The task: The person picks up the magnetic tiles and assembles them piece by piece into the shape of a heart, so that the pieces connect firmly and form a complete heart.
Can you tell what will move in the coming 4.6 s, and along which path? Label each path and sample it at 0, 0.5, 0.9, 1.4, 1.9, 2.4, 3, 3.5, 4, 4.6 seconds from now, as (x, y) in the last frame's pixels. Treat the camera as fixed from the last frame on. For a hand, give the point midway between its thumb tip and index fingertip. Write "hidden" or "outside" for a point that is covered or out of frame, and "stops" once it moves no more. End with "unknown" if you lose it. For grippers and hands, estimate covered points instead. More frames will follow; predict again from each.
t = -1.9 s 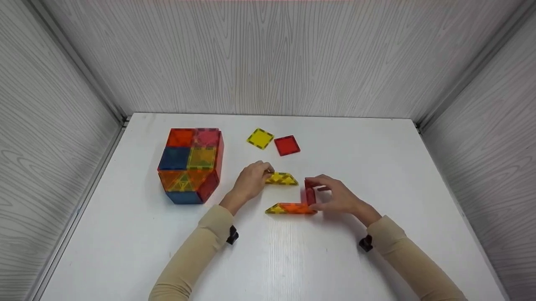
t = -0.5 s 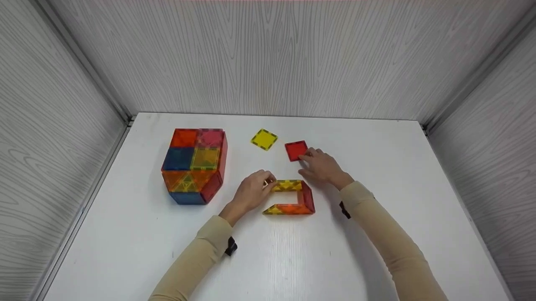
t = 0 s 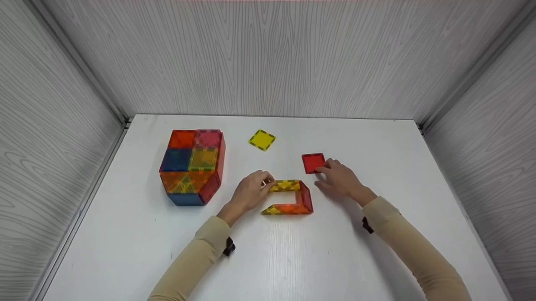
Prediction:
yellow trapezoid tile panel: (284, 186) (284, 186) (284, 186) (282, 186) (274, 188) stops
red square magnetic tile: (314, 163) (314, 164) (321, 169) (300, 180) (292, 191) stops
yellow square magnetic tile: (262, 140) (262, 140) (262, 140) (262, 140) (262, 140) (262, 140) (263, 140) (259, 147) (257, 155) (259, 156)
left hand: (271, 180) (271, 180) (271, 180) (273, 179) (272, 179) (270, 178) (263, 144) (264, 157) (258, 155) (259, 154)
right hand: (312, 172) (307, 161) (314, 168) (294, 180) (285, 190) (285, 193) (295, 193) stops

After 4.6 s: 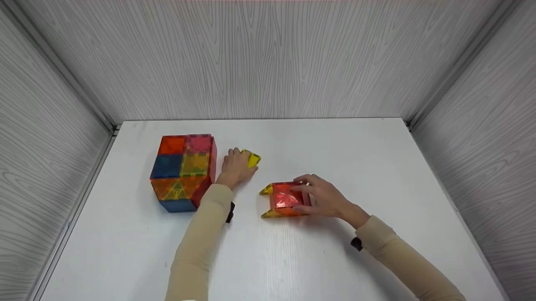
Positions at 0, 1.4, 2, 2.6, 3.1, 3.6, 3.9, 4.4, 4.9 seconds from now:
yellow trapezoid tile panel: (267, 190) hidden hidden (284, 192) (284, 195) (284, 195) (282, 198) (274, 194) (266, 183)
red square magnetic tile: (287, 196) (287, 196) (288, 199) (290, 210) (290, 213) (291, 212) (295, 210) (289, 201) (282, 186)
yellow square magnetic tile: (250, 159) (265, 199) (266, 200) (267, 208) (268, 210) (272, 215) (277, 219) (266, 216) (262, 205)
left hand: (251, 157) (266, 195) (267, 197) (271, 201) (273, 196) (274, 200) (268, 197) (199, 159) (170, 157)
right hand: (289, 195) (288, 192) (289, 186) (292, 193) (292, 193) (295, 195) (288, 202) (277, 193) (270, 181)

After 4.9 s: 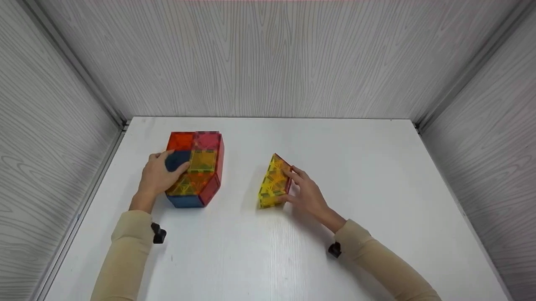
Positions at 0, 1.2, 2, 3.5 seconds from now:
large multicolored magnetic tile box: (193, 168) (220, 173) (232, 175) (251, 180)
yellow trapezoid tile panel: (273, 181) (268, 166) (269, 164) (279, 156)
left hand: (178, 153) (205, 158) (221, 161) (227, 160)
right hand: (277, 179) (272, 163) (272, 164) (256, 200)

